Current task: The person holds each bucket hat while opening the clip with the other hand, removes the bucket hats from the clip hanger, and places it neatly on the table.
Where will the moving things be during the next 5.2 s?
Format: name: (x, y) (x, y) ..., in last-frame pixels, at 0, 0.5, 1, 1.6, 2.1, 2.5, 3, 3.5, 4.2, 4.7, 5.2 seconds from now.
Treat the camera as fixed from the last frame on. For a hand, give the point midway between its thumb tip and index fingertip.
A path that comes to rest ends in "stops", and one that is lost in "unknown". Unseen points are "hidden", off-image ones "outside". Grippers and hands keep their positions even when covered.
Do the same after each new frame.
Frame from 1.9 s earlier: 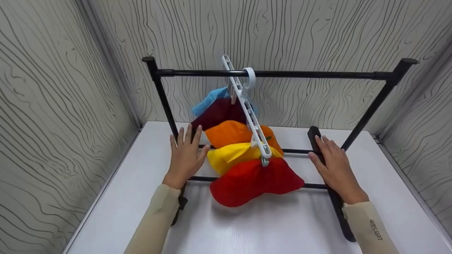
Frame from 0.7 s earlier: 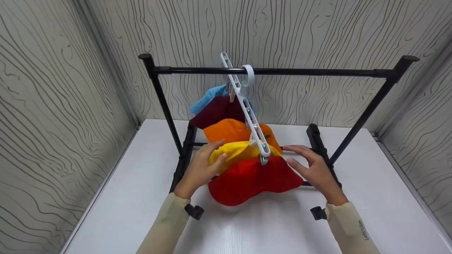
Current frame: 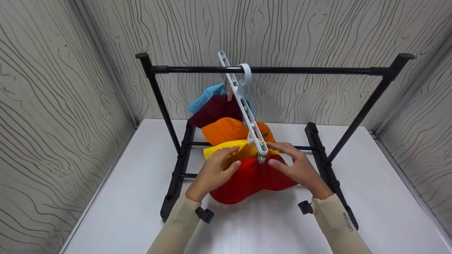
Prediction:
red bucket hat: (251, 178) (251, 178) (252, 179) (251, 180) (249, 182) (249, 183) (249, 183) (248, 184) (246, 186) stops
left hand: (246, 161) (254, 164) (258, 168) (260, 169) (258, 169) (257, 169) (258, 169) (256, 170) (255, 173) stops
right hand: (273, 159) (268, 160) (266, 161) (262, 163) (260, 163) stops

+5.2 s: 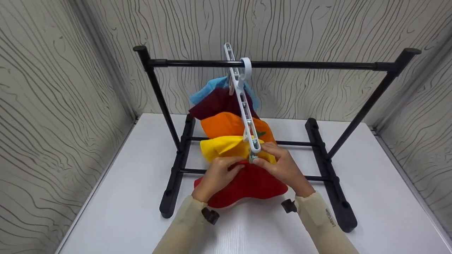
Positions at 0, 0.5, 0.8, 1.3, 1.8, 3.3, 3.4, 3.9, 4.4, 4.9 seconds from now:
red bucket hat: (244, 183) (244, 185) (243, 185) (241, 187) (238, 188) (226, 187) (224, 187) (214, 183) (199, 177) (188, 173)
left hand: (252, 169) (251, 169) (250, 170) (249, 171) (245, 174) (226, 171) (225, 171) (212, 166) (194, 159) (179, 157)
right hand: (258, 159) (257, 159) (257, 159) (255, 159) (258, 158) (262, 160) (263, 160) (266, 158) (267, 158) (273, 157)

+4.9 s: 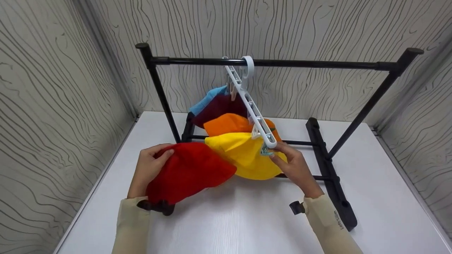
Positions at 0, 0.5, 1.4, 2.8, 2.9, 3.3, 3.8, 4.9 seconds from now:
red bucket hat: (189, 171) (177, 169) (160, 167) (150, 172) (151, 174) (152, 175) (153, 177) (161, 174)
left hand: (180, 155) (165, 153) (141, 155) (129, 169) (130, 170) (128, 172) (132, 176) (157, 164)
right hand: (274, 156) (275, 156) (275, 156) (278, 158) (278, 159) (278, 160) (277, 161) (282, 161)

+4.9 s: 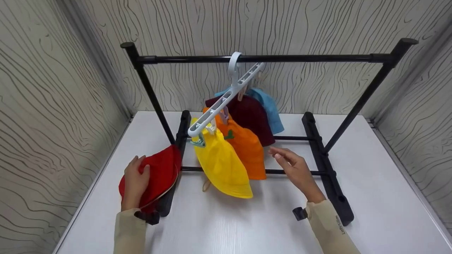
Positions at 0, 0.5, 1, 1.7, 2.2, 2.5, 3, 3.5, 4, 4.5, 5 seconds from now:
red bucket hat: (155, 176) (143, 185) stops
yellow bucket hat: (221, 162) (221, 162) (221, 162) (221, 162) (221, 162) (221, 162) (221, 162) (230, 169) (235, 169) stops
left hand: (152, 166) (173, 154) (185, 146) (207, 138) (216, 137) (220, 138) (226, 138) (232, 140) (238, 142) (242, 145) (245, 146)
right hand: (277, 158) (279, 156) (280, 153) (275, 145) (268, 141) (263, 139) (254, 138) (249, 136) (246, 137) (247, 136) (249, 133)

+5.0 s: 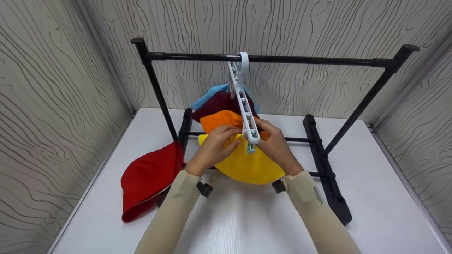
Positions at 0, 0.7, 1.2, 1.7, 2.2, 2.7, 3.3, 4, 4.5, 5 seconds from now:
yellow bucket hat: (246, 160) (243, 162) (244, 163) (243, 164) (243, 164) (243, 165) (242, 165) (242, 166) stops

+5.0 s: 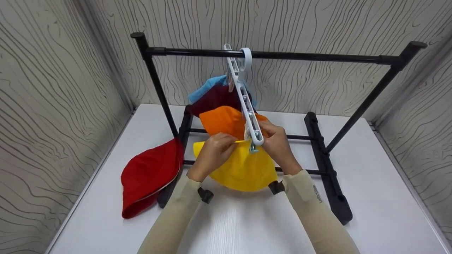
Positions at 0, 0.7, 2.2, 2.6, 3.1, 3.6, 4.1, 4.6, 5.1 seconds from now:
yellow bucket hat: (241, 166) (240, 168) (238, 172) (236, 173) (231, 176) (224, 179) (221, 180) (214, 180) (210, 179)
white clip hanger: (243, 95) (244, 94) (248, 96) (249, 95) (250, 96) (251, 96) (253, 96) (250, 96) (248, 96)
left hand: (245, 149) (243, 151) (239, 155) (236, 156) (232, 159) (225, 163) (218, 164) (211, 163) (204, 163)
right hand: (255, 131) (254, 133) (262, 137) (262, 139) (263, 140) (264, 140) (266, 140) (267, 140) (270, 145)

